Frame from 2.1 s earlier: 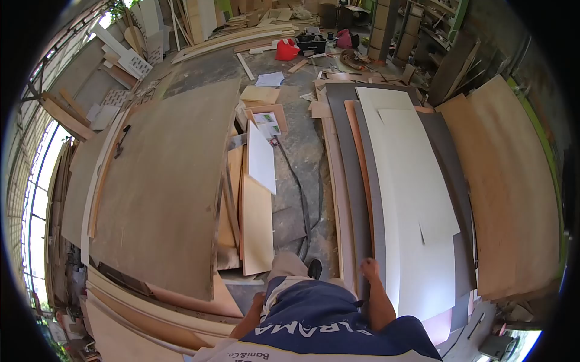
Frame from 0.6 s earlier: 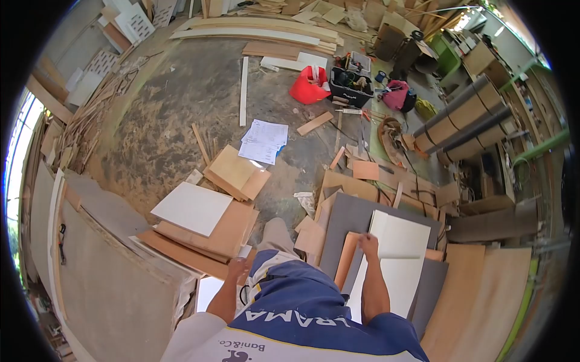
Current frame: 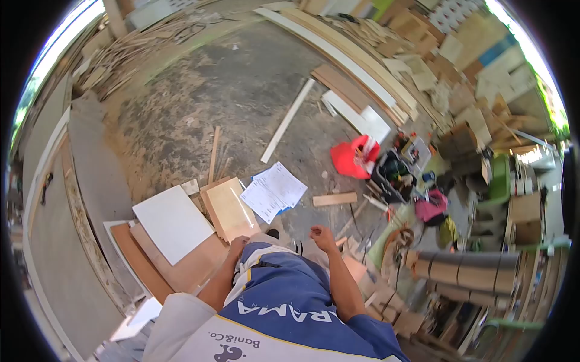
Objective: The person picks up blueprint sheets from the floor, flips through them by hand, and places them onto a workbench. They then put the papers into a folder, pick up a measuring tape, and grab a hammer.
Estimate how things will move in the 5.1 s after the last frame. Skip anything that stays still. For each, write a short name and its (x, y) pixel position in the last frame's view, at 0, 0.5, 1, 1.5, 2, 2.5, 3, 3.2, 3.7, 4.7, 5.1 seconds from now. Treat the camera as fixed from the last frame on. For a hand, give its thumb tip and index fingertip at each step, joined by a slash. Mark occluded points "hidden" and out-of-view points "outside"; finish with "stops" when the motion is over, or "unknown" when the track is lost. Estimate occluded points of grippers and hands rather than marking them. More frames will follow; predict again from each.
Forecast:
single blueprint sheet: (261, 198) (261, 198) (261, 198) (261, 198) (256, 201) (251, 196) (236, 217) (236, 211) (239, 206) (237, 213) (237, 214)
bunch of hole-punched blueprint sheets: (284, 184) (284, 184) (284, 184) (284, 184) (282, 188) (272, 186) (265, 182) (268, 179) (269, 185) (268, 197) (268, 197)
left hand: (247, 243)/(246, 240) (266, 220)/(267, 220) (309, 187)/(309, 188) (284, 208)/(286, 210) (267, 216)/(268, 221) (250, 215)/(248, 215) (250, 235)/(246, 236) (247, 232)/(243, 232) (246, 227)/(242, 226) (247, 234)/(244, 233) (248, 235)/(244, 233)
right hand: (307, 235)/(309, 229) (312, 172)/(311, 172) (305, 148)/(303, 146) (279, 177)/(267, 167) (277, 174)/(272, 168) (265, 172)/(260, 171) (261, 164)/(257, 163) (265, 169)/(261, 169) (260, 166)/(259, 166) (259, 179)/(257, 181) (259, 178)/(256, 180)

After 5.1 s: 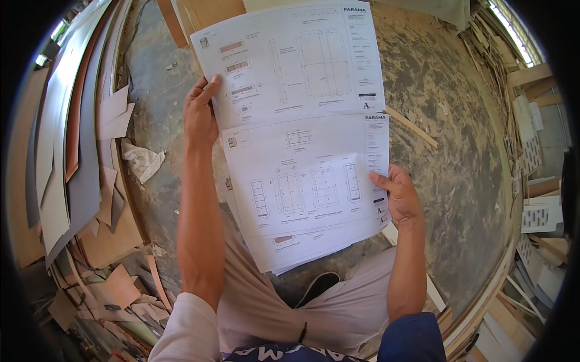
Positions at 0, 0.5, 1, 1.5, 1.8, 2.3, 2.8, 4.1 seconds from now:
bunch of hole-punched blueprint sheets: (306, 184) (306, 185) (309, 176) (310, 175) (310, 173) (315, 167) (316, 167) hidden
right hand: (372, 173)/(365, 166) (372, 172)/(365, 164) (378, 168)/(370, 159) (377, 167)/(369, 158) (379, 166)/(371, 157) (382, 164)/(375, 155) (383, 163)/(375, 155) unknown

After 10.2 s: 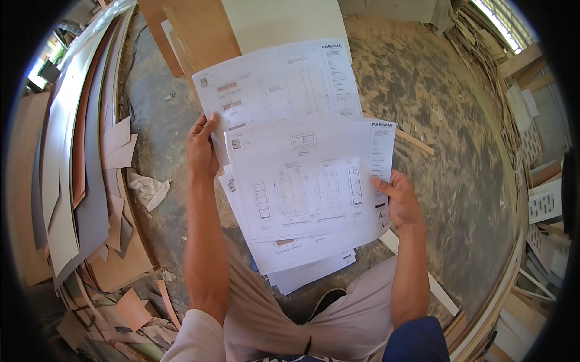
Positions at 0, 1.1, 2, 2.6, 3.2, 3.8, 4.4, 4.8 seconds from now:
single blueprint sheet: (278, 89) (275, 102) (286, 108) stops
bunch of hole-punched blueprint sheets: (308, 186) (312, 210) (319, 221) (324, 223) (322, 220) (324, 214) (325, 212) (325, 208)
right hand: (374, 179)/(367, 172) (368, 190)/(362, 183) (362, 200)/(358, 193) (360, 204)/(356, 196) (364, 201)/(361, 192) (372, 197)/(367, 189) stops

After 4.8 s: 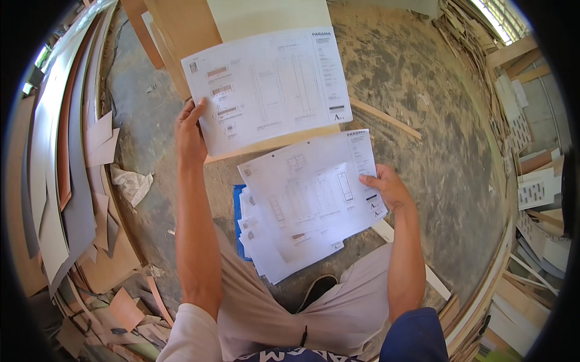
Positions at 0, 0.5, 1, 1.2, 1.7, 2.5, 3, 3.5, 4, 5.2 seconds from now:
single blueprint sheet: (268, 89) (266, 89) (261, 91) (263, 92) (260, 91) (263, 90) (260, 103) (260, 116) (264, 118) (252, 128)
bunch of hole-punched blueprint sheets: (310, 193) (300, 199) (294, 189) (296, 185) (297, 184) (298, 183) (300, 192) (302, 211) (301, 224) (280, 232)
blue folder with stack of papers: (267, 243) (267, 243) (267, 243) (267, 243) (267, 243) (267, 243) (267, 243) (267, 243) (267, 243) (271, 219)
left hand: (202, 101)/(210, 95) (203, 100)/(208, 93) (197, 100)/(202, 93) (195, 101)/(201, 93) (194, 102)/(199, 94) (201, 100)/(207, 94) (214, 109)/(219, 105) (220, 120)/(224, 117) (226, 132)/(226, 127) (213, 136)/(214, 134)
right hand: (360, 178)/(355, 174) (340, 190)/(337, 186) (345, 182)/(341, 178) (348, 179)/(344, 173) unknown

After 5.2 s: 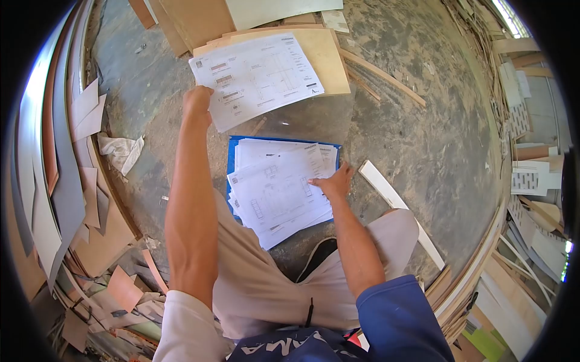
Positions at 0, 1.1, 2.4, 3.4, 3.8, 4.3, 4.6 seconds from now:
bunch of hole-punched blueprint sheets: (283, 192) (470, 227) hidden hidden hidden hidden hidden
right hand: (315, 182)/(347, 164) (497, 249)/(493, 232) unknown

